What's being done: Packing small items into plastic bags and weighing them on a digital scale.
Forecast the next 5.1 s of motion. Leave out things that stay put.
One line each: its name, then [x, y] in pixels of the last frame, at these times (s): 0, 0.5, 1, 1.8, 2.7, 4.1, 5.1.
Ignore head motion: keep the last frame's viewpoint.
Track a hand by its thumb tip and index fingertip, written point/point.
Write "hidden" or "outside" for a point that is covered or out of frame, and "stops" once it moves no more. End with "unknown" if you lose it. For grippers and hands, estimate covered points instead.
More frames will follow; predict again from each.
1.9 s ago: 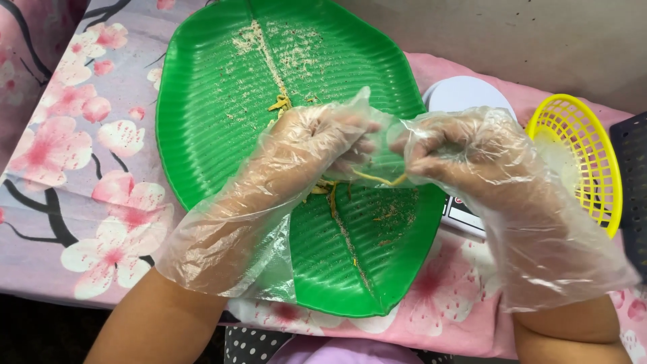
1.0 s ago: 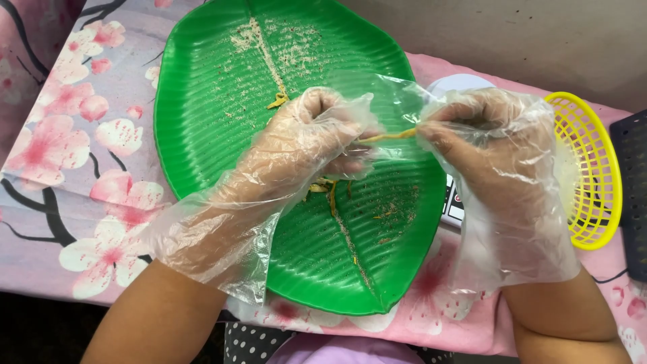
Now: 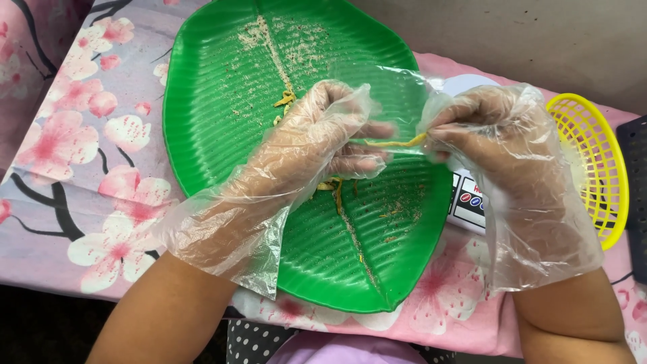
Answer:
clear plastic bag: [384, 106] [384, 101] [373, 101] [368, 78] [338, 51] [376, 95] [379, 107]
long yellow dried strip: [394, 144] [396, 142] [385, 139] [367, 134] [339, 83] [367, 134] [376, 147]
bent yellow dried strip: hidden hidden hidden hidden hidden [437, 95] [407, 126]
left hand: [362, 113]/[359, 109] [374, 147]/[357, 107] [368, 160]/[357, 114] [366, 106]/[359, 98] [319, 81]/[301, 70] [353, 137]/[345, 77] [359, 149]/[353, 86]
right hand: [436, 143]/[440, 132] [423, 138]/[427, 140] [389, 159]/[400, 109] [419, 169]/[385, 123] [398, 122]/[399, 118] [451, 128]/[453, 119] [438, 135]/[432, 127]

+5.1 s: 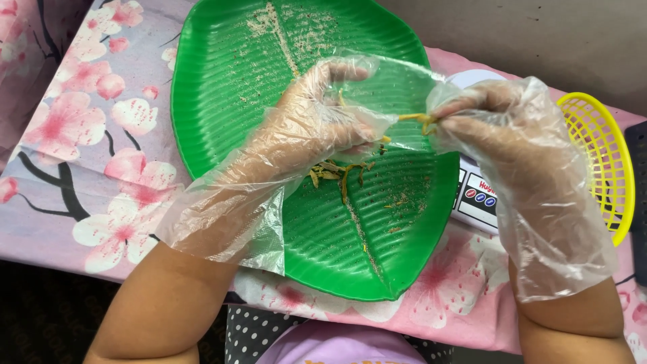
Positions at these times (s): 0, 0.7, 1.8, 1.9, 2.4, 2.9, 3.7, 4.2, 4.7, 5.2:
clear plastic bag: [389, 99] [378, 86] [391, 92] [388, 88] [384, 96] [386, 87] [361, 57] [299, 35] [334, 42] [335, 41]
bent yellow dried strip: [417, 118] [378, 88] [370, 93] [377, 98] [355, 92] [356, 63] [340, 68] [293, 34] [314, 49] [314, 49]
short yellow dried piece: hidden hidden hidden hidden hidden hidden hidden hidden [375, 152] [379, 165]
left hand: [367, 141]/[363, 78] [379, 124]/[368, 88] [360, 94]/[377, 105] [368, 96]/[387, 108] [383, 133]/[395, 123] [371, 96]/[398, 106] [370, 95]/[388, 101] [327, 59]/[356, 64] [349, 75]/[377, 77] [350, 76]/[379, 81]
right hand: [447, 128]/[442, 120] [431, 113]/[410, 115] [414, 133]/[399, 118] [416, 131]/[398, 116] [411, 155]/[386, 97] [409, 146]/[422, 135] [449, 118]/[441, 91] [387, 144]/[377, 126] [398, 158]/[397, 148] [407, 166]/[401, 159]

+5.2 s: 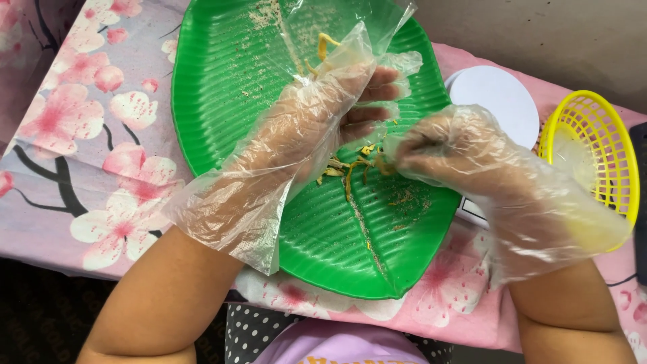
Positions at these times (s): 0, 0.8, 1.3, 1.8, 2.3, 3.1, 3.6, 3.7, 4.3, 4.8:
clear plastic bag: [346, 35] [373, 50] [408, 97] [416, 85] [459, 181] [432, 159] [435, 155] [435, 156] [436, 147] [411, 128]
long yellow dried strip: hidden hidden hidden hidden [464, 212] [428, 191] [433, 182] [432, 182] [444, 175] [420, 162]
bent yellow dried strip: [323, 43] [354, 66] [390, 109] [428, 146] [477, 195] [403, 166] [408, 170] [406, 170] [417, 168] hidden
short yellow dried piece: [384, 164] [456, 84] [441, 103] [422, 118] hidden hidden hidden hidden hidden hidden
left hand: [361, 72]/[388, 78] [383, 93]/[399, 108] [407, 144]/[418, 160] [404, 116]/[435, 150] [399, 187]/[419, 145] [410, 144]/[429, 147] [402, 152]/[409, 139] [404, 152]/[411, 137] [421, 144]/[423, 140] [399, 162]/[390, 144]
right hand: [412, 165]/[407, 158] [467, 95]/[475, 82] [448, 117]/[461, 114] [448, 136]/[456, 127] [473, 167]/[486, 178] [448, 186]/[436, 166] [456, 175]/[464, 165] [458, 178]/[459, 165] [462, 160]/[469, 146] [440, 139]/[444, 127]

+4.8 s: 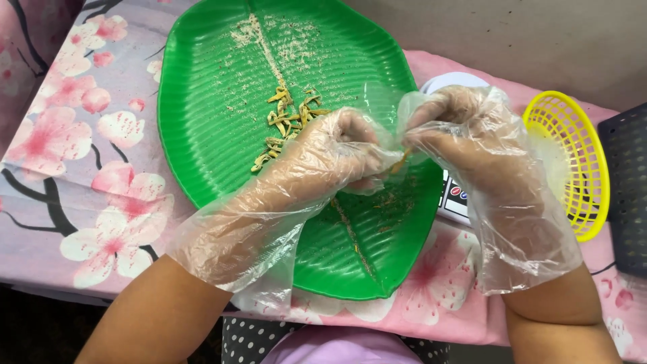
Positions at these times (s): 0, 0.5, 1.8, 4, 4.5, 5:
clear plastic bag: hidden hidden [469, 111] outside outside outside
long yellow dried strip: [399, 164] hidden [461, 128] hidden hidden hidden
left hand: [379, 164]/[371, 147] [374, 160]/[369, 142] [366, 161]/[369, 143] [398, 191]/[399, 175] [397, 174]/[400, 163] [395, 176]/[399, 162]
right hand: [417, 141]/[420, 129] [409, 143]/[416, 127] [522, 89]/[527, 87] outside outside outside

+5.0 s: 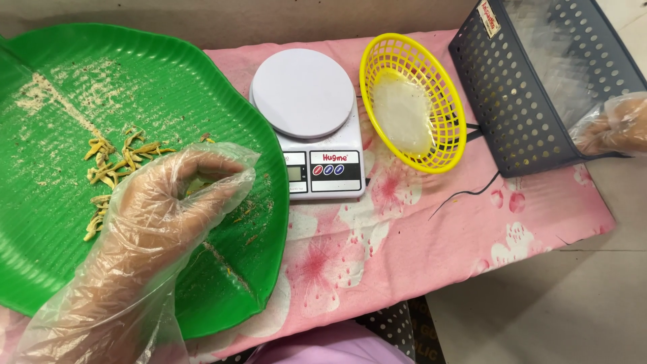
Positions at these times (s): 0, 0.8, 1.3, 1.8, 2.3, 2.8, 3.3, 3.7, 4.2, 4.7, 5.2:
clear plastic bag: hidden hidden hidden [393, 109] [368, 84] [200, 141] [204, 187] [198, 188] [167, 194] [182, 193] [180, 213]
left hand: [237, 192]/[240, 176] [238, 188]/[239, 173] [246, 199]/[249, 180] [297, 197]/[296, 165] [331, 193]/[295, 101] [181, 182]/[166, 161] [184, 211]/[185, 181] [186, 207]/[183, 176] [147, 178]/[143, 197] [148, 180]/[135, 185] [147, 181]/[162, 194]
right hand: [604, 159]/[576, 157] [590, 94]/[604, 78] [454, 110]/[456, 99] [411, 100]/[413, 97] [422, 54]/[424, 62] [232, 132]/[214, 107] [213, 140]/[218, 146] [219, 163]/[222, 156] [237, 106]/[240, 113] [213, 174]/[220, 163] [207, 178]/[197, 170]

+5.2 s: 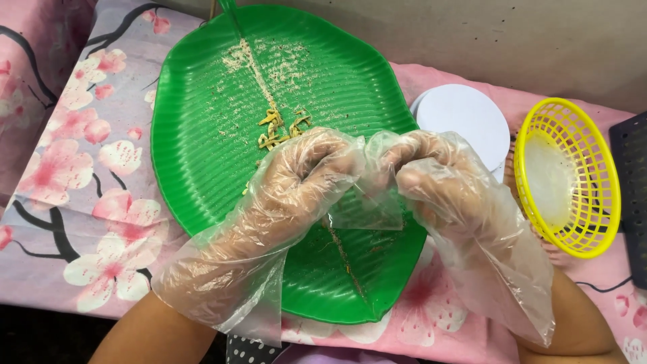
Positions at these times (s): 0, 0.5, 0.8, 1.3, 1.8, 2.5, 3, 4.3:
clear plastic bag: [366, 200] [363, 200] [365, 196] [367, 198] [365, 195] [366, 197] [364, 134] [375, 159]
left hand: [350, 165]/[352, 179] [347, 168]/[346, 177] [349, 162]/[351, 170] [349, 167]/[351, 174] [350, 162]/[353, 171] [357, 168]/[350, 166] [360, 153]/[347, 140] [361, 172]/[363, 157]
right hand: [405, 180]/[393, 169] [400, 191]/[390, 180] [393, 183]/[404, 169] [403, 180]/[399, 181] [401, 176]/[399, 177] [397, 182]/[405, 188] [412, 154]/[392, 139] [402, 166]/[410, 161]

